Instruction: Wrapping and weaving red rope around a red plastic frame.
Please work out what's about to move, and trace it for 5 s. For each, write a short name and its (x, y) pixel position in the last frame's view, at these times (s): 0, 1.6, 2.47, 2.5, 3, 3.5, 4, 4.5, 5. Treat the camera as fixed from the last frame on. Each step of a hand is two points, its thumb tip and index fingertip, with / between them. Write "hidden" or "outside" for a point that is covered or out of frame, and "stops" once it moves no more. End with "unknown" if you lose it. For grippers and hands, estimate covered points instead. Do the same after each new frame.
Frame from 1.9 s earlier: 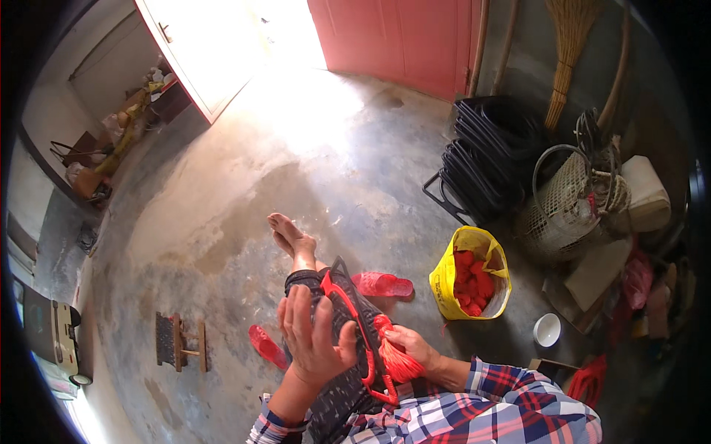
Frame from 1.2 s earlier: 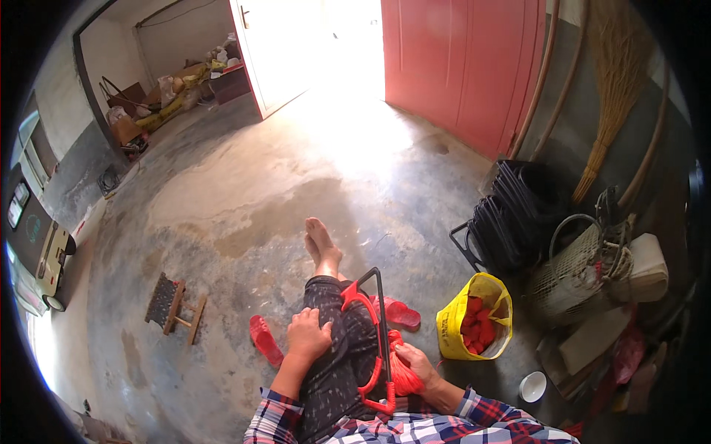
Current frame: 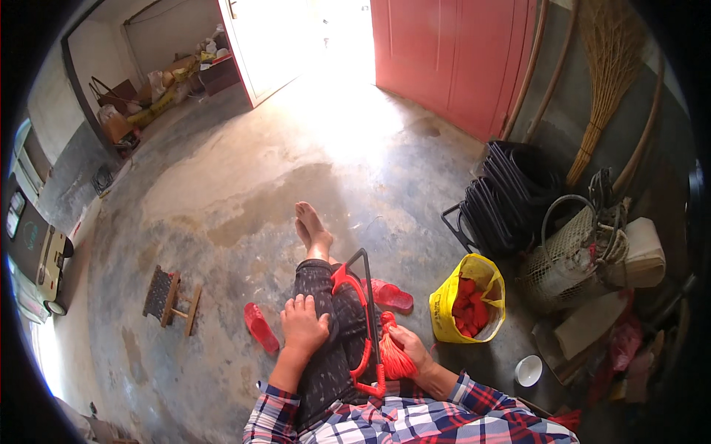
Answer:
red rope bundle: (393, 351) (393, 350) (430, 319) (431, 321) (449, 329) (454, 339) (430, 362) (449, 353) (464, 341)
left hand: (326, 317)/(311, 300) (348, 344)/(341, 329) (352, 332)/(349, 317) (352, 334)/(348, 319) (366, 358)/(364, 345) (372, 357)/(371, 348) (372, 353)/(372, 347) (369, 352)/(365, 339) (396, 377)/(393, 344)
right hand: (392, 328)/(383, 331) (394, 326)/(384, 328) (439, 307)/(429, 293) (443, 307)/(431, 293) (471, 304)/(451, 298) (473, 309)/(449, 315) (433, 343)/(419, 337) (466, 327)/(440, 324) (489, 316)/(465, 309)

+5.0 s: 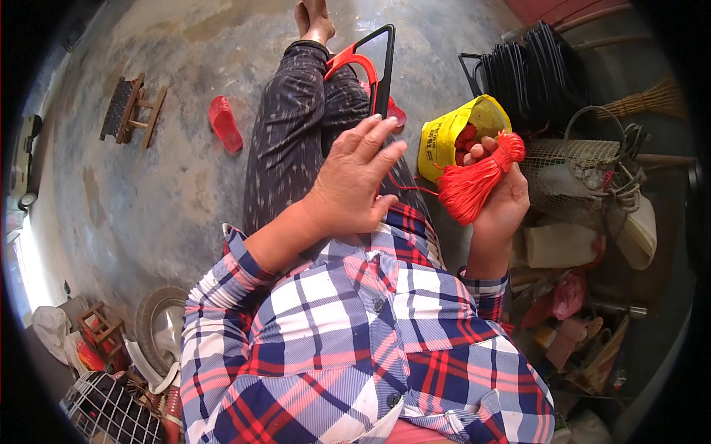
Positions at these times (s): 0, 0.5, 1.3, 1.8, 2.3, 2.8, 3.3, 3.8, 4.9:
red rope bundle: (480, 178) (456, 188) (582, 177) (380, 176) (370, 169) (373, 163) (359, 172) (456, 166) (496, 191)
left hand: (387, 194)/(397, 145) (381, 132)/(380, 135) (355, 127)/(349, 134) (335, 147)/(331, 152) (348, 158)/(343, 164) (348, 153)/(337, 149) (357, 159)/(346, 138) (350, 146)/(344, 130) (359, 140)/(371, 127)
right hand: (518, 162)/(493, 139) (483, 178)/(458, 156) (605, 192)/(600, 171) (393, 183)/(386, 161) (372, 180)/(374, 142) (376, 177)/(380, 143) (359, 187)/(364, 147) (490, 157)/(477, 135) (487, 186)/(483, 164)

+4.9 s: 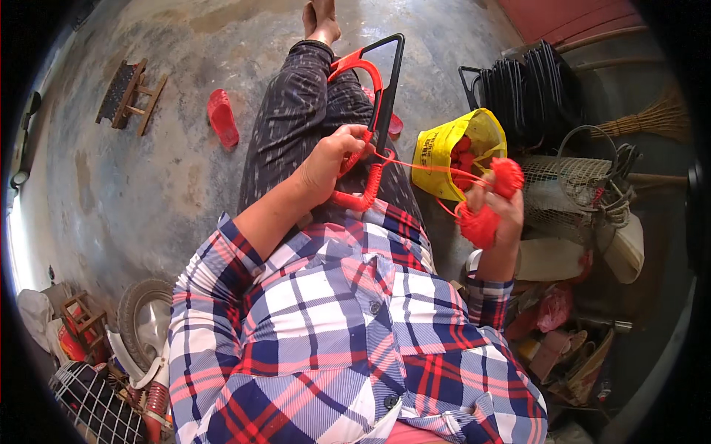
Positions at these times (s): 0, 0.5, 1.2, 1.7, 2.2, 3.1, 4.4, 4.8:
red rope bundle: (491, 203) (510, 244) (460, 207) (338, 130) (367, 161) (467, 190) (490, 218) (411, 182)
left hand: (359, 143)/(371, 132) (370, 158)/(373, 137) (408, 205)/(416, 163) (324, 124)/(343, 105) (349, 167)/(354, 152) (368, 162)/(378, 144) (388, 180)/(405, 138) (344, 130)/(348, 132)
right hand: (483, 197)/(479, 176) (515, 234)/(517, 221) (480, 193)/(461, 165) (434, 159)/(421, 143) (377, 179)/(382, 156) (472, 176)/(464, 159) (518, 227)/(495, 203) (414, 193)/(410, 170)

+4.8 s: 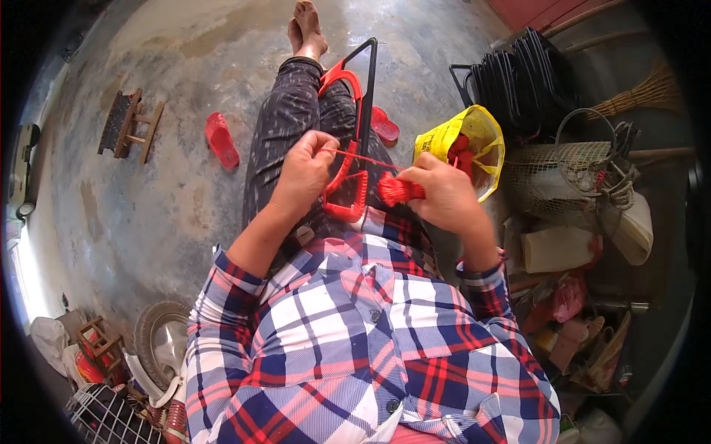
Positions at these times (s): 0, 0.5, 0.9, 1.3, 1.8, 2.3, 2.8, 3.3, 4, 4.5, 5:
red plastic and black metal frame: (359, 125) (359, 125) (359, 125) (364, 128) (367, 128) (365, 129) (365, 126) (354, 100) (368, 99) stops
red rope bundle: (407, 190) (344, 169) (536, 192) (426, 195) (473, 215) (477, 226) (446, 220) (431, 220) (446, 163) (353, 112) (315, 146)
left hand: (335, 144)/(340, 147) (332, 146)/(331, 150) (366, 160)/(363, 161) (365, 169)/(361, 161) (362, 150)/(365, 144) (366, 159)/(365, 148) (363, 133)/(366, 156) (340, 108)/(344, 122) (431, 209)/(430, 127) (356, 120)/(364, 75) (298, 139)/(318, 124)
right hand: (411, 200)/(405, 178) (373, 191)/(379, 149) (571, 185)/(562, 177) (428, 175)/(418, 164) (473, 196)/(471, 192) (482, 201)/(482, 201) (450, 192)/(440, 191) (423, 192)/(418, 192) (454, 171)/(458, 131) (407, 188)/(385, 146) (373, 159)/(376, 146)

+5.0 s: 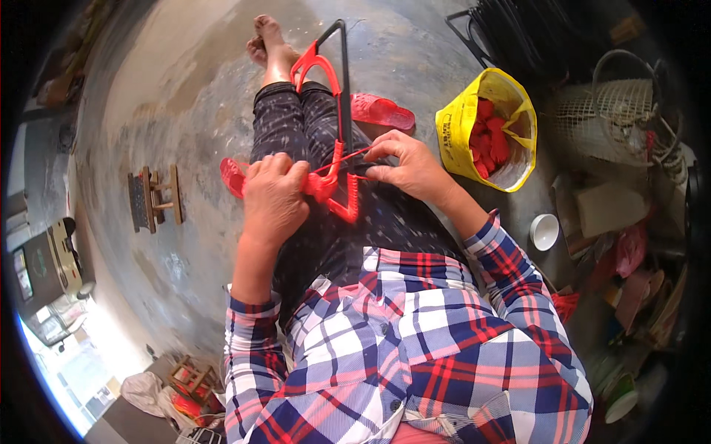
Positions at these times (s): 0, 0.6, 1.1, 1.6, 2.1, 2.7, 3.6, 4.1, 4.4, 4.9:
red rope bundle: (310, 185) (382, 158) (541, 172) (422, 188) (417, 236) (427, 229) (361, 169) (362, 166) (517, 144) (416, 187)
left hand: (293, 185)/(305, 164) (333, 172)/(323, 137) (353, 168)/(358, 144) (356, 167)/(358, 142) (352, 159)/(358, 144) (354, 163)/(353, 141) (334, 159)/(337, 159) (321, 150)/(324, 153) (350, 160)/(347, 158) (343, 160)/(344, 135)
right hand: (372, 176)/(372, 159) (410, 164)/(407, 146) (565, 158)/(544, 140) (407, 193)/(396, 177) (409, 250)/(404, 240) (424, 230)/(431, 222) (360, 177)/(357, 152) (388, 176)/(383, 141) (544, 118)/(525, 107) (394, 178)/(386, 161)

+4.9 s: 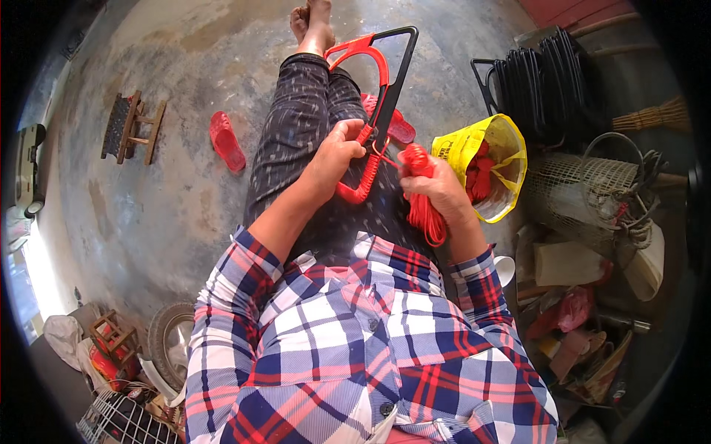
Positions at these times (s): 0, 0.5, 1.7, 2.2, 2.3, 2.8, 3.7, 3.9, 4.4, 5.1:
red rope bundle: (422, 194) (439, 207) (442, 192) (341, 138) (332, 138) (371, 158) (414, 191) (425, 201) (430, 220) (609, 254)
left hand: (362, 146)/(366, 124) (370, 145)/(373, 130) (395, 186)/(392, 145) (342, 136)/(355, 114) (332, 138)/(345, 128) (359, 152)/(368, 131) (367, 150)/(374, 132) (368, 149)/(375, 133) (366, 146)/(371, 131) (398, 169)/(400, 161)
right hand: (406, 180)/(400, 162) (425, 195)/(425, 175) (451, 175)/(443, 153) (430, 168)/(415, 152) (425, 153)/(415, 142) (383, 168)/(390, 143) (414, 174)/(406, 156) (419, 180)/(405, 168) (433, 198)/(419, 193) (638, 264)/(631, 243)

